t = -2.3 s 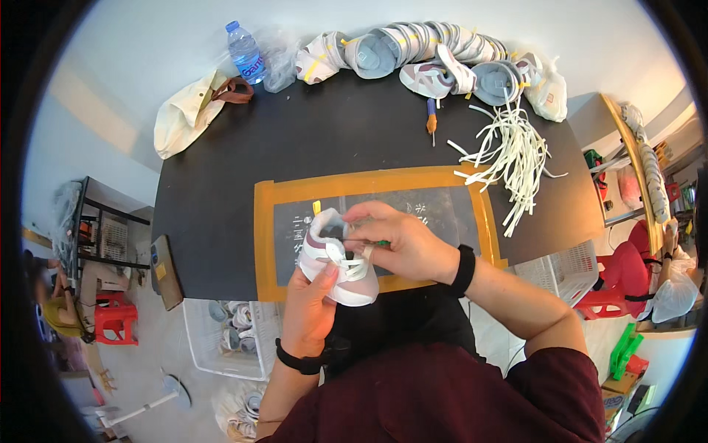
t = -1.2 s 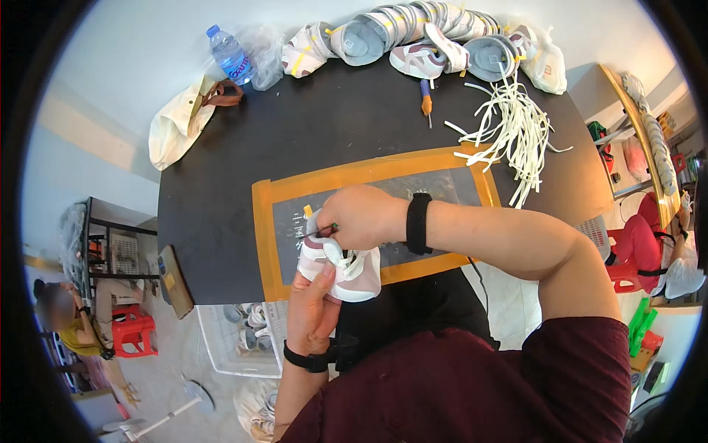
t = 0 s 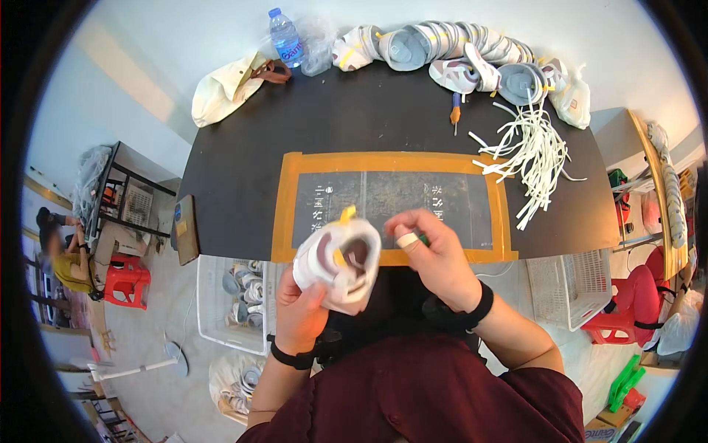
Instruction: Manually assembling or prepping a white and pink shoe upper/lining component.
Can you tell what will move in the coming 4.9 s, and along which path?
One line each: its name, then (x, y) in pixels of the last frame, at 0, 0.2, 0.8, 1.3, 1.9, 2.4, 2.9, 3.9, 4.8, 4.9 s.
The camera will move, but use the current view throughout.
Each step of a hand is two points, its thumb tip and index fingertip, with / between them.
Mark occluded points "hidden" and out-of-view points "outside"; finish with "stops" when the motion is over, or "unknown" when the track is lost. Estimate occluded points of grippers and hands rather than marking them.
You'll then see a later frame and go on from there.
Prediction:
white and pink shoe upper: (338, 264) (347, 220) (382, 229) (379, 225) (375, 217) (386, 230) (380, 223) (378, 218) (365, 222) (364, 224)
green-handled lacing hook: (421, 237) (406, 243) (396, 192) (384, 190) hidden hidden hidden hidden hidden hidden
left hand: (317, 292)/(315, 256) (361, 266)/(358, 253) (367, 240)/(370, 213) (366, 236)/(363, 207) (383, 270)/(394, 253) (380, 214)/(383, 211) (376, 203)/(374, 199) (378, 205)/(367, 199) (359, 205)/(351, 208) (362, 206)/(352, 207)
right hand: (395, 234)/(392, 220) (368, 260)/(387, 198) (387, 202)/(370, 179) (380, 199)/(360, 180) (394, 235)/(394, 228) (391, 248)/(389, 234) (391, 243)/(390, 221) (383, 242)/(380, 217) (368, 245)/(374, 230) (367, 245)/(374, 228)

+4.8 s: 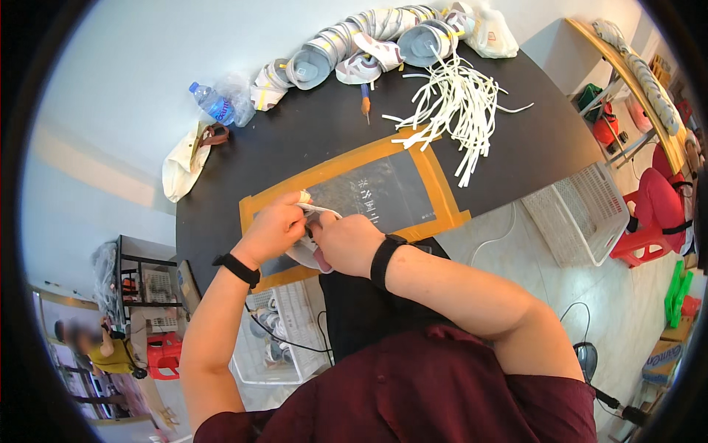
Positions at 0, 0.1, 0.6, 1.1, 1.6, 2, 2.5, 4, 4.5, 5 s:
left hand: (301, 223)/(296, 228) (304, 223)/(297, 227) (301, 219)/(296, 222) (298, 223)/(296, 224) (297, 222)/(293, 223) (297, 223)/(298, 222) (288, 238)/(302, 223) (296, 245)/(293, 238) (292, 242)/(289, 236) (289, 235)/(289, 228)
right hand: (323, 255)/(325, 240) (323, 255)/(326, 239) (323, 258)/(324, 237) (322, 252)/(313, 224) (323, 255)/(308, 226) (325, 259)/(318, 237) (335, 261)/(328, 253) (333, 261)/(315, 239) stops

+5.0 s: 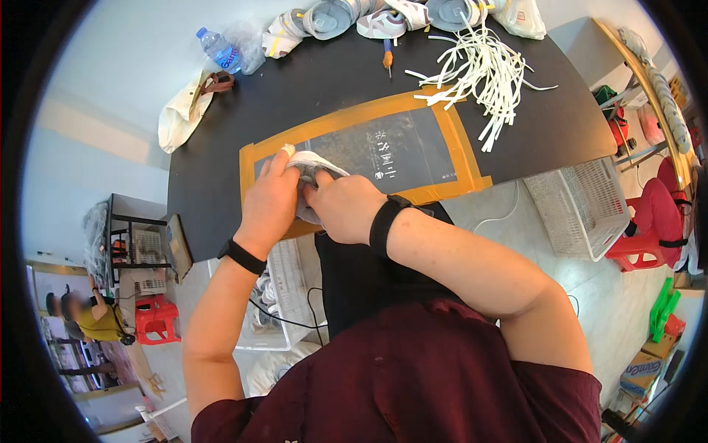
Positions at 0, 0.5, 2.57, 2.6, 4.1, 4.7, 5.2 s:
white and pink shoe upper: (311, 183) (311, 181) (315, 287) (312, 284) hidden hidden hidden
white and pink shoe upper: (409, 12) (409, 12) (409, 12) (409, 12) outside (268, 193) (316, 194)
green-handled lacing hook: hidden hidden hidden hidden hidden (328, 204) (372, 173)
left hand: (293, 186)/(294, 179) (290, 178)/(289, 175) (308, 262)/(320, 261) (303, 261)/(313, 259) (281, 306)/(270, 290) (264, 208)/(268, 185) (296, 192)/(313, 179)
right hand: (328, 212)/(315, 193) (327, 213)/(308, 186) (320, 285)/(300, 289) (316, 282)/(295, 284) (406, 1)/outside (322, 222)/(312, 181) (349, 187)/(351, 156)

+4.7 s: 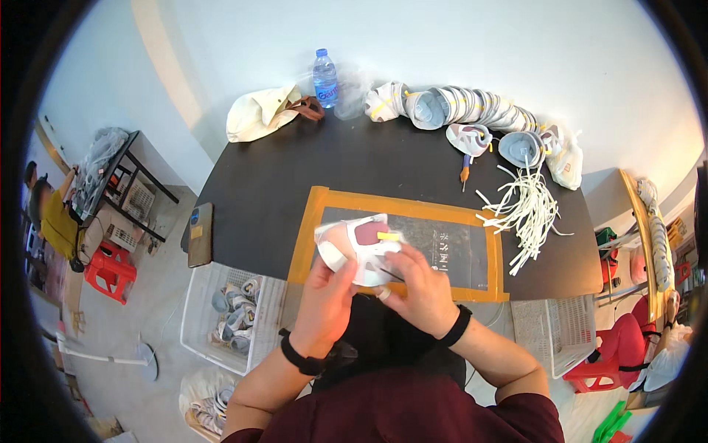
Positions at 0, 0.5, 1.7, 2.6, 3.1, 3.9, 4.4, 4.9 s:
white and pink shoe upper: (356, 248) (396, 266) (427, 265) (410, 246) (408, 256) (394, 246) stops
green-handled lacing hook: (396, 277) (434, 265) hidden (436, 258) (427, 262) (400, 275) (398, 275) (391, 267)
white shoelace: hidden hidden hidden (480, 252) (460, 255) (424, 248) stops
left hand: (346, 258)/(351, 239) (367, 254)/(380, 248) (383, 276)/(391, 268) (389, 267)/(394, 258) (394, 276)/(395, 267) (380, 265)/(377, 258) (379, 268)/(377, 259) (376, 270)/(377, 260)
right hand: (382, 288)/(393, 254) (412, 269)/(422, 244) (417, 267)/(429, 225) (419, 268)/(418, 265) (408, 270)/(409, 269) (404, 278)/(397, 272) stops

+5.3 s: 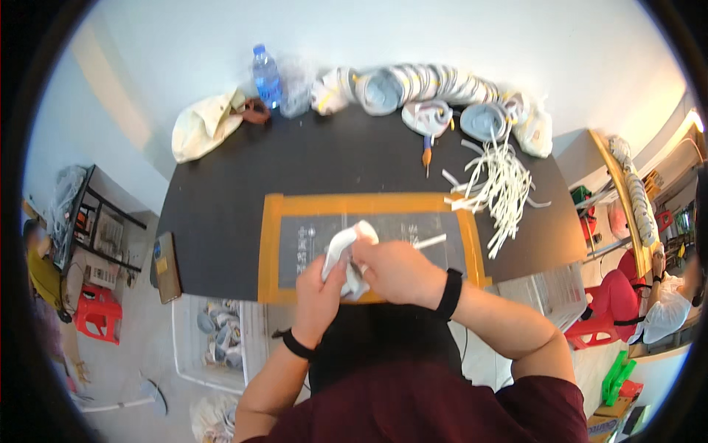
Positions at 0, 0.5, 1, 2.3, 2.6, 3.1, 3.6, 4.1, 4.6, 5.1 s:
white and pink shoe upper: (348, 257) (342, 264) (341, 260) (339, 257) (341, 266) (337, 265) (340, 260) (340, 263) (337, 269) (350, 262)
white shoelace: (424, 244) (411, 253) (400, 262) (420, 248) (427, 256) (405, 242) (421, 234) (407, 238) (406, 244) (370, 254)
left hand: (343, 263)/(344, 261) (334, 263)/(338, 268) (330, 268)/(332, 275) (329, 255)/(335, 258) (332, 264)/(338, 263) (327, 263)/(333, 264) (326, 257)/(333, 258) (333, 264)/(338, 265) (332, 265)/(337, 268) (335, 263)/(340, 259)
right hand: (364, 266)/(362, 261) (341, 263)/(340, 255) (333, 264)/(333, 265) (349, 262)/(342, 250) (346, 267)/(347, 266) (340, 270)/(340, 263) (356, 260)/(354, 258) (352, 275)/(345, 262) (344, 276)/(345, 271) (371, 280)/(373, 275)

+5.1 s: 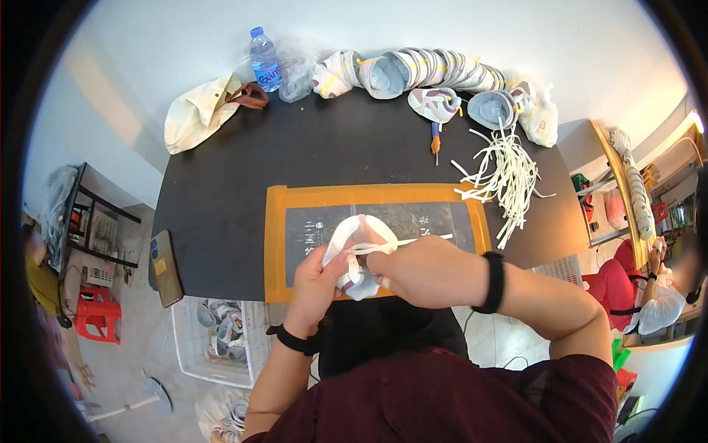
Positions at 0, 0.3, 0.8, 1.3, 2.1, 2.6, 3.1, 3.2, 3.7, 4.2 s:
white and pink shoe upper: (360, 254) (381, 282) (383, 322) (398, 325) (368, 313) (349, 307) (346, 310) (348, 311) (357, 303) (361, 304)
green-handled lacing hook: hidden hidden (408, 311) hidden hidden (418, 313) (419, 300) (425, 299) (377, 332) hidden
white shoelace: (382, 246) (383, 271) (386, 323) (404, 295) (380, 330) (358, 319) (362, 320) (364, 321) (368, 324) (379, 352)
left hand: (344, 256)/(349, 251) (374, 301)/(393, 287) (364, 336)/(379, 334) (379, 360)/(392, 355) (355, 328)/(362, 318) (330, 315)/(339, 305) (326, 320)/(336, 302) (326, 320)/(336, 300) (339, 330)/(344, 313) (359, 337)/(356, 325)
right hand: (386, 274)/(386, 268) (379, 263)/(363, 251) (409, 322)/(399, 317) (410, 252)/(406, 244) (395, 332)/(377, 321) (399, 323)/(388, 314) (402, 321)/(395, 314) (405, 319)/(400, 311) (378, 334)/(384, 321) (374, 349)/(380, 342)

